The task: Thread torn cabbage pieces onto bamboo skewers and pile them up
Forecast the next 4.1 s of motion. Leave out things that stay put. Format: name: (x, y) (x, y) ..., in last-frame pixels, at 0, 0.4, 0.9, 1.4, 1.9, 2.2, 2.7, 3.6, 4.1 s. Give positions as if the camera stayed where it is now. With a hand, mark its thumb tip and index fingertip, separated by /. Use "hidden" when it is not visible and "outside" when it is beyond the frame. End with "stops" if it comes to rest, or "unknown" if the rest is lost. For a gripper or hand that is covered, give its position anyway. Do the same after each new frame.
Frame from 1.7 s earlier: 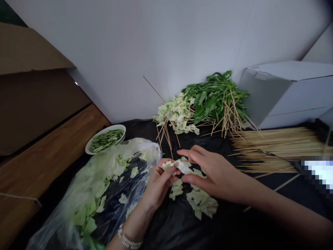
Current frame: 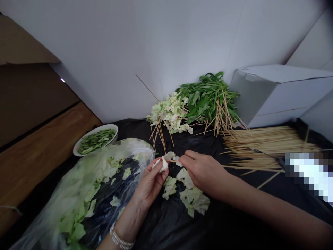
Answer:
bamboo skewer: (224, 166) (229, 175) (227, 176) (223, 175) (220, 172) (206, 155) (207, 151) (206, 152) (205, 156)
torn pale cabbage piece: (164, 163) (165, 163) (166, 165) (171, 168) (170, 168) (173, 157) (182, 147) (182, 148) (181, 157)
torn pale cabbage piece: hidden hidden hidden hidden hidden (179, 163) (179, 163) (171, 165) (166, 160)
left hand: (164, 161)/(162, 158) (164, 162)/(162, 159) (165, 162)/(163, 159) (170, 167)/(169, 163) (170, 166)/(168, 163) (160, 158)/(169, 157) (166, 163)/(170, 160) (172, 171)/(171, 171) (170, 164)/(169, 160)
right hand: (186, 166)/(184, 168) (189, 168)/(182, 170) (185, 171)/(180, 171) (184, 170)/(176, 170) (185, 170)/(178, 170) (188, 155)/(182, 157) (190, 150)/(187, 152) (189, 151)/(185, 153) (191, 156)/(188, 161)

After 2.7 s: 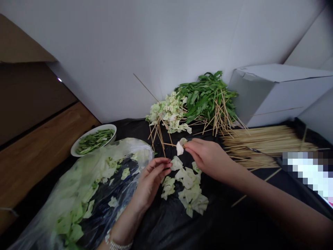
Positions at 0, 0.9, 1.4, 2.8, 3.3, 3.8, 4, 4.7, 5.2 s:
bamboo skewer: (206, 151) (204, 152) (203, 156) (204, 159) (207, 161) (203, 153) (204, 152) (203, 152) (201, 154)
torn pale cabbage piece: (181, 147) (180, 148) (179, 157) (178, 161) (177, 161) (179, 149) (181, 148) (180, 152) (179, 154)
torn pale cabbage piece: (176, 163) (170, 165) (164, 160) (164, 161) (165, 162) (174, 151) (175, 149) (174, 151) (173, 155)
torn pale cabbage piece: hidden hidden (168, 183) (168, 183) (168, 183) (168, 183) (168, 182) (167, 163) (159, 158)
left hand: (164, 164)/(168, 160) (170, 171)/(169, 171) (169, 164)/(167, 160) (163, 163)/(160, 159) (164, 165)/(162, 161) (170, 167)/(169, 169) (176, 175)/(176, 175) (169, 167)/(164, 157) (160, 161)/(155, 154)
right hand: (188, 150)/(185, 152) (187, 150)/(184, 153) (189, 156)/(186, 161) (188, 161)/(186, 166) (185, 165)/(184, 170) (187, 154)/(183, 156) (188, 152)/(185, 155) (187, 153)/(183, 156) (187, 156)/(182, 159)

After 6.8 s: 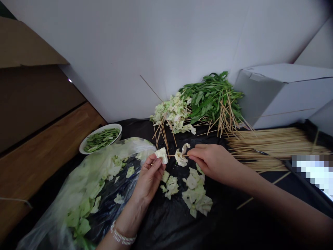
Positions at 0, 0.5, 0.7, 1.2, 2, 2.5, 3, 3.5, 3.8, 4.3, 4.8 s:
bamboo skewer: (206, 156) (207, 158) (207, 158) (210, 162) (209, 160) (207, 151) (207, 151) (206, 155) (206, 155) (206, 157) (205, 155)
torn pale cabbage piece: (184, 156) (183, 159) (182, 159) (180, 158) (180, 158) (184, 147) (184, 148) (183, 153) (183, 155) (181, 155) (181, 152)
torn pale cabbage piece: (178, 158) (178, 159) (177, 159) (175, 160) (175, 161) (179, 150) (179, 150) (178, 156) (177, 157) (177, 158) (176, 155)
torn pale cabbage piece: (162, 156) (165, 157) (163, 156) (164, 157) (168, 159) (172, 148) (172, 148) (171, 154) (171, 155) (171, 157) (170, 153)
small pale cabbage piece: hidden hidden hidden hidden hidden hidden (168, 159) (163, 155) stops
left hand: (162, 160)/(157, 156) (165, 162)/(160, 158) (160, 158)/(158, 157) (164, 161)/(161, 158) (166, 162)/(165, 159) (185, 183)/(189, 171) (168, 162)/(164, 158) (163, 161)/(159, 155) (164, 161)/(160, 155) (167, 162)/(164, 156) (163, 163)/(163, 149)
right hand: (191, 157)/(192, 162) (190, 160)/(192, 167) (189, 159)/(192, 167) (188, 161)/(188, 167) (189, 161)/(188, 164) (192, 151)/(190, 154) (192, 151)/(190, 154) (191, 155)/(189, 159) (190, 156)/(189, 160) (189, 158)/(190, 164) (187, 156)/(184, 159)

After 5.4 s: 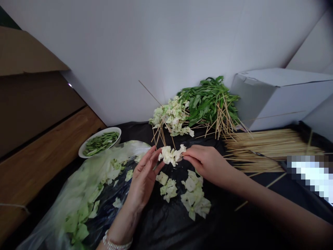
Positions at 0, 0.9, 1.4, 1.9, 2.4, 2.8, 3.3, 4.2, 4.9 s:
bamboo skewer: (202, 155) (188, 150) (192, 104) (187, 113) (171, 126) hidden hidden hidden hidden
bamboo skewer: hidden hidden hidden hidden hidden hidden hidden (230, 157) (199, 167)
torn pale cabbage piece: (179, 153) (163, 152) (173, 85) (182, 104) hidden hidden hidden hidden hidden
torn pale cabbage piece: (174, 156) (159, 157) (166, 84) (179, 99) hidden hidden hidden hidden hidden
torn pale cabbage piece: (168, 155) (153, 156) (158, 80) (176, 94) hidden hidden hidden hidden hidden
small pale cabbage piece: (161, 156) (149, 157) (154, 80) (174, 91) hidden hidden hidden hidden hidden
light green cabbage piece: (199, 172) (199, 172) (199, 172) (199, 172) (199, 172) (199, 172) (199, 172) (201, 168) (174, 174)
left hand: (152, 160)/(154, 149) (149, 159)/(148, 157) (164, 166)/(165, 164) (181, 179)/(185, 179) (179, 179)/(183, 178) (178, 177)/(182, 175) (179, 176)/(182, 175) (181, 179)/(184, 177) (178, 176)/(177, 174)
right hand: (186, 157)/(184, 161) (197, 149)/(194, 154) (214, 123)/(209, 126) (190, 123)/(189, 127) (167, 124)/(167, 124) (205, 133)/(202, 135) unknown

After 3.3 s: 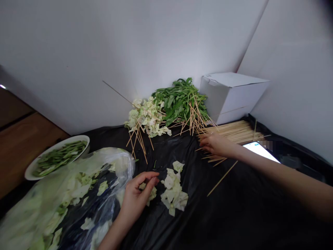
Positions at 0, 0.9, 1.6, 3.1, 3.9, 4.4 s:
bamboo skewer: hidden (201, 151) (174, 166) (180, 160) (183, 162) (197, 164)
light green cabbage piece: (178, 166) (178, 165) (150, 177) (145, 170) stops
left hand: (155, 178)/(159, 176) (158, 180)/(162, 178) (155, 179)/(154, 177) (148, 171)/(149, 165) (147, 171)/(147, 162) (148, 173)/(147, 161)

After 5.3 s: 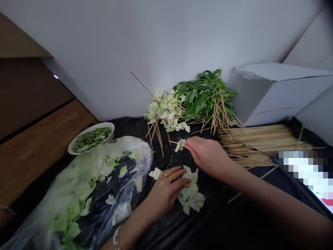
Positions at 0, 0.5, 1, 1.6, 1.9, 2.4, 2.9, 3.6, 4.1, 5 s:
bamboo skewer: (206, 148) (205, 147) (202, 158) (209, 163) (220, 169) (219, 167) (204, 153) (199, 154) (199, 159) (203, 161)
light green cabbage piece: (180, 145) (180, 145) (173, 158) (171, 159) (169, 159) (169, 154) (173, 148) (172, 154) (171, 161) (171, 160)
small white cabbage piece: (183, 174) (176, 174) (158, 156) (160, 156) (161, 156) (166, 154) (169, 147) (168, 149) (167, 155) (167, 156)
torn pale cabbage piece: hidden hidden (164, 185) (164, 185) (164, 185) (164, 185) (165, 182) (159, 159) (156, 157) (158, 156)
left hand: (180, 186)/(191, 181) (174, 174)/(179, 168) (158, 159)/(155, 157) (158, 161)/(156, 157) (161, 162)/(159, 157) (163, 163)/(161, 153) (168, 183)/(168, 180) (156, 159)/(155, 154) (152, 157)/(152, 153) (159, 161)/(156, 154)
right hand: (188, 146)/(188, 149) (188, 145)/(188, 149) (184, 159)/(179, 160) (182, 162)/(178, 164) (185, 164)/(180, 165) (185, 161)/(181, 163) (186, 153)/(184, 156) (184, 155)/(180, 157) (182, 160)/(183, 165) (183, 160)/(183, 165)

